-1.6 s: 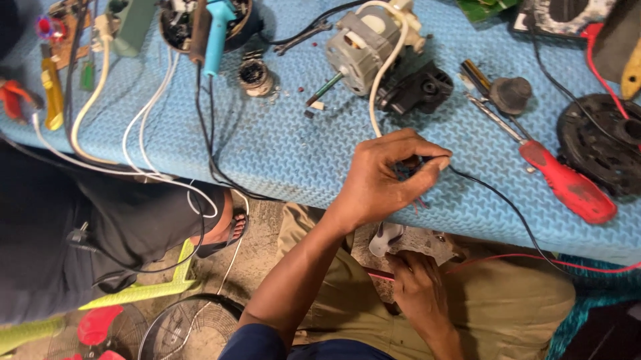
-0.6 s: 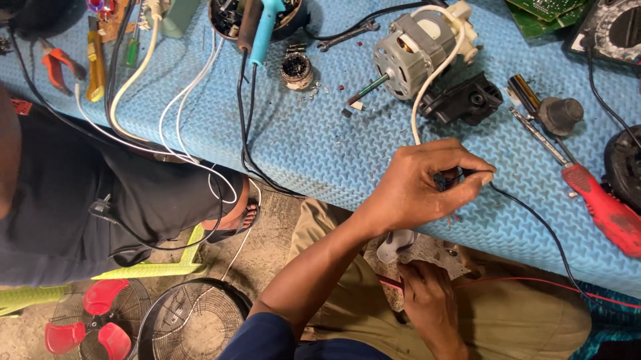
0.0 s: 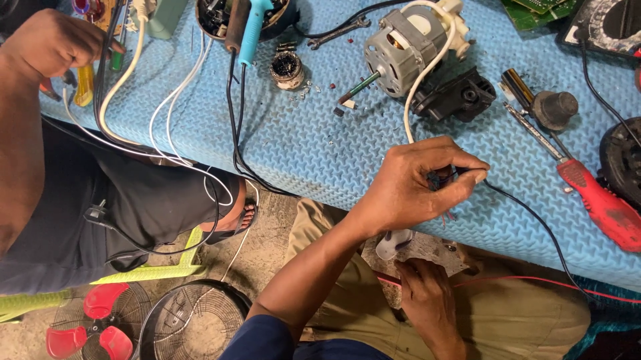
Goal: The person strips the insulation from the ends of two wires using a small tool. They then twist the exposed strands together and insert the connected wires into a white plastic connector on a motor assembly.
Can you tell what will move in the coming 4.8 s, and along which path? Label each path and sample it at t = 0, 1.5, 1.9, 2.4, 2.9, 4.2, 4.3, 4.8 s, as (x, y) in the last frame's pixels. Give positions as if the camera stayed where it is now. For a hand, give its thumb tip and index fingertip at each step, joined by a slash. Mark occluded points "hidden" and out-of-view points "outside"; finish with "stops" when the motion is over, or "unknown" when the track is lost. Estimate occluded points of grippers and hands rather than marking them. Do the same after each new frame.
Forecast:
red multimeter probe: (453, 286) (454, 286) (486, 290) (473, 261) (477, 259) (486, 258) stops
black multimeter probe: (459, 173) (461, 173) (462, 168) (462, 161) (460, 164) (469, 184) stops
left hand: (477, 177)/(487, 169) (482, 177)/(488, 172) (480, 172)/(483, 168) (471, 167)/(475, 164) (470, 170)/(477, 165) (489, 191)/(494, 186) (488, 189)/(492, 188) (489, 192)/(496, 183)
right hand: (406, 274)/(396, 264) (407, 274)/(395, 262) (424, 279)/(417, 271) (461, 250)/(471, 232) (464, 234)/(463, 221) (473, 231)/(472, 221) stops

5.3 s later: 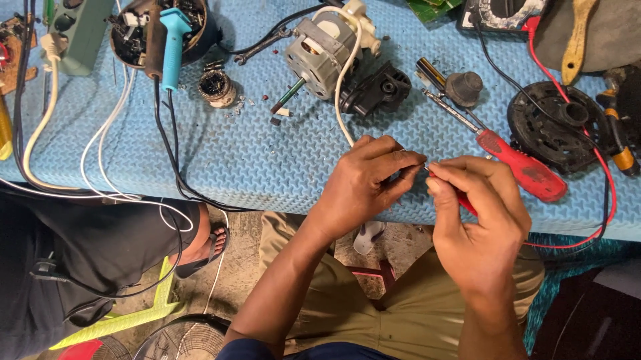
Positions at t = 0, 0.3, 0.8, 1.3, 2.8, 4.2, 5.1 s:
red multimeter probe: (464, 201) (448, 185) (446, 185) (446, 186) (458, 183) (421, 236) (423, 238)
left hand: (421, 170)/(425, 161) (415, 166)/(408, 174) (418, 168)/(409, 175) (416, 167)/(410, 174) (420, 172)/(424, 165) (416, 165)/(419, 157) (417, 164)/(421, 158)
right hand: (440, 174)/(434, 167) (422, 160)/(417, 144) (421, 158)/(410, 149) (422, 158)/(411, 149) (434, 154)/(431, 141) (393, 227)/(388, 215) (394, 227)/(386, 214)

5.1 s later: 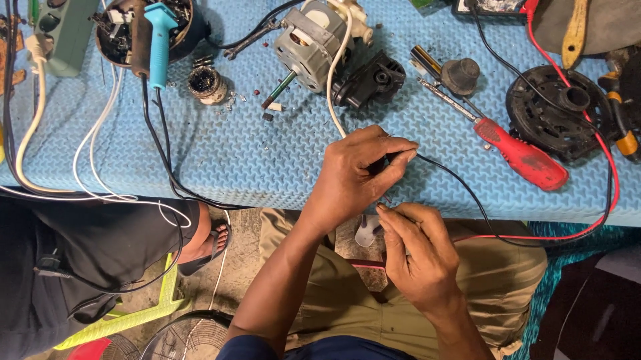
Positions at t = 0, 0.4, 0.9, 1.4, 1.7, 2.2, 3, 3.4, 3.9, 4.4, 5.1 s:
red multimeter probe: (419, 230) (430, 235) (476, 173) (461, 165) (473, 193) hidden hidden hidden hidden hidden (465, 225)
black multimeter probe: (395, 155) (394, 156) (395, 157) (397, 158) (410, 156) (420, 163) (420, 166) (423, 163) (424, 163) (422, 165) (395, 156)
right hand: (390, 220)/(381, 207) (404, 214)/(401, 201) (456, 144)/(454, 136) (447, 147)/(451, 138) (441, 168)/(444, 144) (428, 196)/(438, 173) (426, 202)/(437, 176) (435, 203)/(439, 177) (439, 205)/(443, 183) (425, 203)/(434, 183) (462, 152)/(465, 133)

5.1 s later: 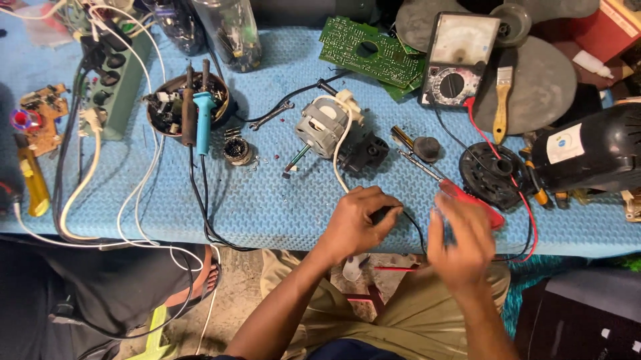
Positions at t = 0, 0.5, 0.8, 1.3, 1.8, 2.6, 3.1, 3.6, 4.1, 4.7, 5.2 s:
grey fan motor with white cable: (327, 124) (327, 124) (327, 124) (327, 124) (327, 124) (331, 125) (327, 124) (331, 131) (346, 110) (360, 106) (365, 105)
black multimeter probe: (389, 210) (389, 210) (388, 209) (389, 210) (401, 246) (401, 246) (401, 246) (401, 246) hidden hidden hidden
dark grey round knob: (427, 149) (436, 135) (439, 135) (443, 133) (443, 133) (445, 134) (445, 134) (445, 134) hidden hidden hidden
left hand: (399, 210)/(401, 207) (402, 209)/(404, 206) (401, 208)/(405, 206) (401, 209)/(404, 206) (415, 227)/(415, 206) (333, 115)/(313, 103) (336, 125)/(315, 107) (330, 128)/(316, 103) (342, 137)/(323, 86) (346, 133)/(339, 84) (367, 117)/(363, 74)
right hand: (435, 210)/(436, 198) (427, 150)/(438, 125) (425, 161)/(434, 148) (438, 148)/(443, 150) (414, 147)/(422, 150) (359, 116)/(359, 100) (353, 113)/(356, 103) (356, 125)/(360, 102) (366, 121)/(379, 81) (383, 112)/(392, 75) (395, 108)/(393, 75)

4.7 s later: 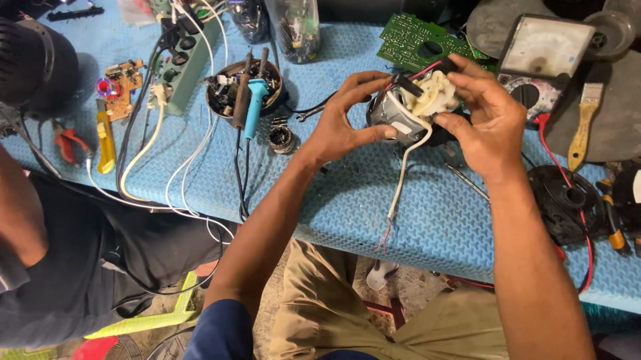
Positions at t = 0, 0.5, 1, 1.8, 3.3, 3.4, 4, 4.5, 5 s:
grey fan motor with white cable: (411, 107) (417, 106) (421, 113) (425, 112) (427, 114) (425, 114) (423, 118) (421, 122) (422, 115)
left hand: (391, 133)/(391, 81) (416, 118)/(418, 73) (413, 85)/(423, 74) (418, 87)/(427, 75) (417, 90)/(425, 84) (415, 89)/(422, 82) (413, 88)/(420, 81) (404, 91)/(416, 87) (406, 89)/(419, 81)
right hand: (435, 116)/(452, 76) (449, 113)/(453, 77) (462, 109)/(457, 81) (462, 103)/(458, 79) (463, 101)/(459, 81) (463, 100)/(458, 81) (460, 98)/(458, 85) (459, 91)/(452, 88) (462, 87)/(454, 79)

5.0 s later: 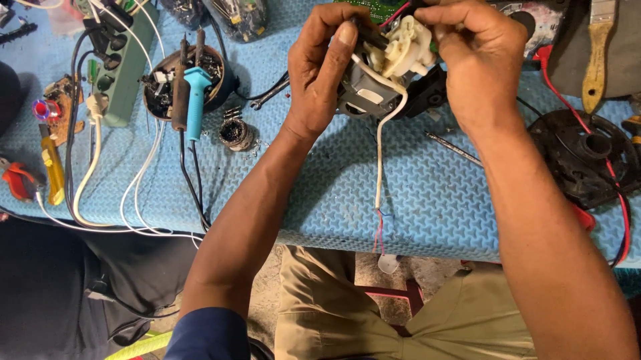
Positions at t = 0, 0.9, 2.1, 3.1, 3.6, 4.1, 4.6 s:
left hand: (348, 32)/(366, 19) (349, 33)/(370, 18) (351, 36)/(372, 25) (346, 38)/(369, 25) (332, 39)/(354, 41) (327, 39)/(349, 39) (331, 39)/(354, 32)
right hand: (434, 22)/(421, 13) (433, 36)/(424, 24) (453, 19)/(446, 19) (445, 10)/(444, 29) (452, 8)/(431, 11) (451, 11)/(434, 22) (453, 8)/(436, 22)

